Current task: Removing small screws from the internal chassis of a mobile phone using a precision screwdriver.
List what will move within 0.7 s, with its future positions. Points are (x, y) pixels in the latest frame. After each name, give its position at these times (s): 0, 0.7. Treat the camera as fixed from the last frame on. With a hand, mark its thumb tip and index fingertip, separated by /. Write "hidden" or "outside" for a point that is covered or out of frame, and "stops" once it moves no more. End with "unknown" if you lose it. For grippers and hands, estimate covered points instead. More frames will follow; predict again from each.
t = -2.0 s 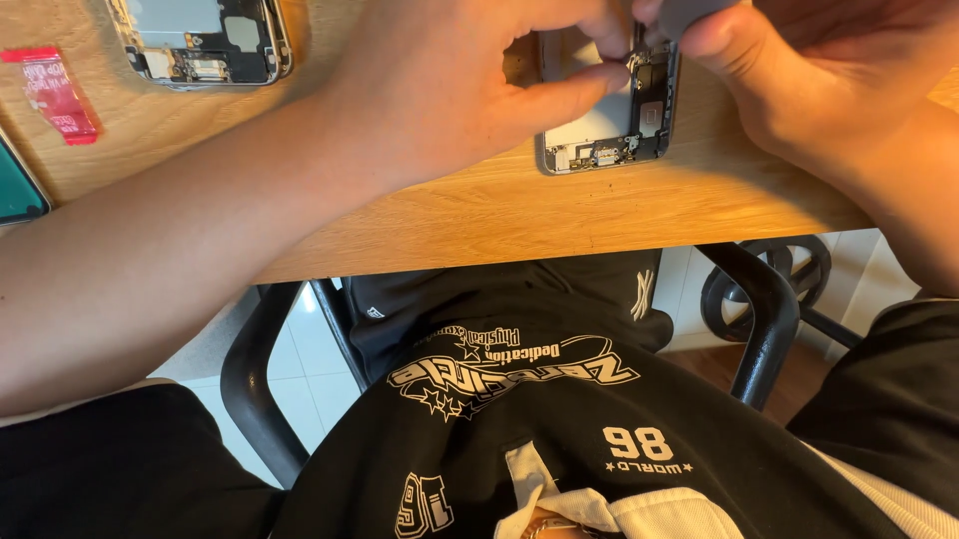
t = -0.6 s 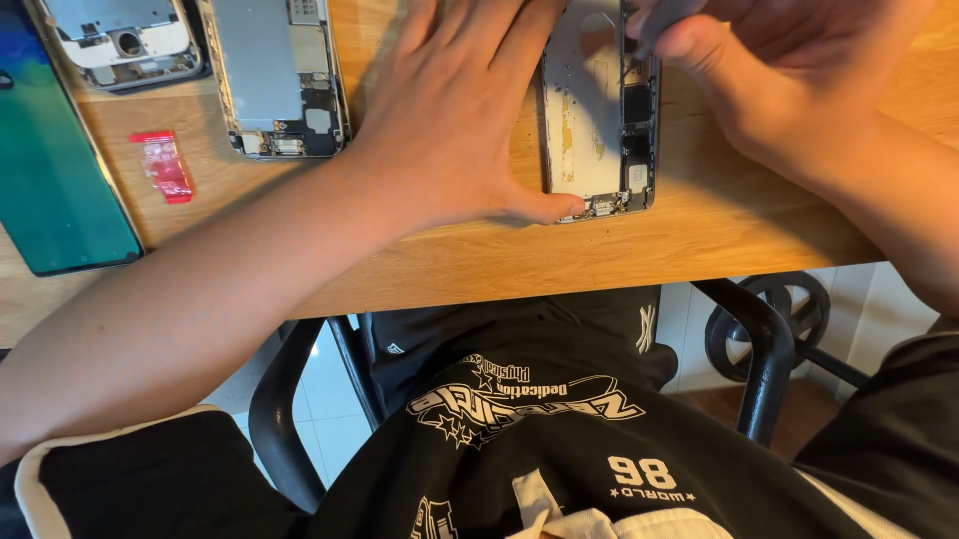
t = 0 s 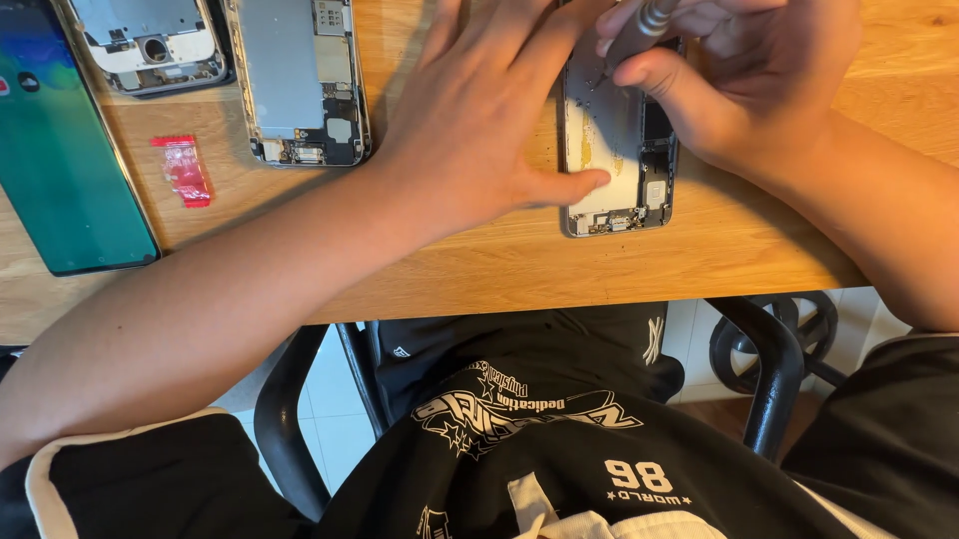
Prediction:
gray precision screwdriver: (644, 27) (696, 23)
left hand: (603, 186)/(586, 10) (616, 97)/(605, 95)
right hand: (629, 75)/(643, 29) (694, 41)/outside

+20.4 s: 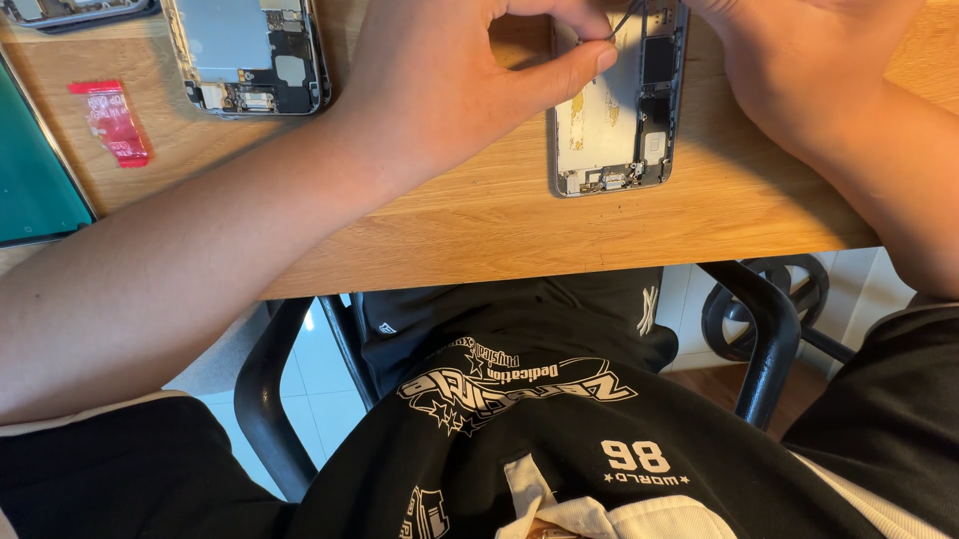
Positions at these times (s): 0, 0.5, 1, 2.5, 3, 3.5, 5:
gray precision screwdriver: hidden hidden (752, 19) (718, 115) (726, 113) (711, 103) (746, 13)
left hand: (599, 50)/(591, 49) (606, 98)/(569, 22) (597, 134)/(626, 80) (586, 140)/(622, 110) (585, 142)/(630, 109) (586, 130)/(626, 67) (630, 80)/(607, 63)

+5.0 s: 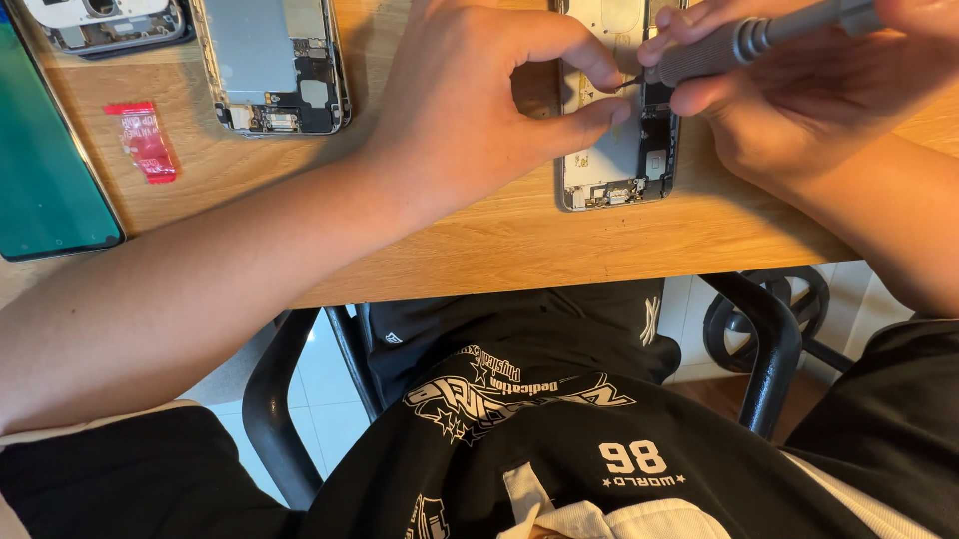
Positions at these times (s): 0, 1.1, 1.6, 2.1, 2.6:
gray precision screwdriver: (742, 42) (747, 39) (763, 52) (775, 63) (710, 153)
left hand: (634, 106)/(612, 90) (615, 121)/(626, 72) (605, 162)/(639, 105) (577, 238)/(632, 61) (586, 231)/(638, 59)
right hand: (697, 106)/(664, 73) (689, 66)/(722, 68) unknown

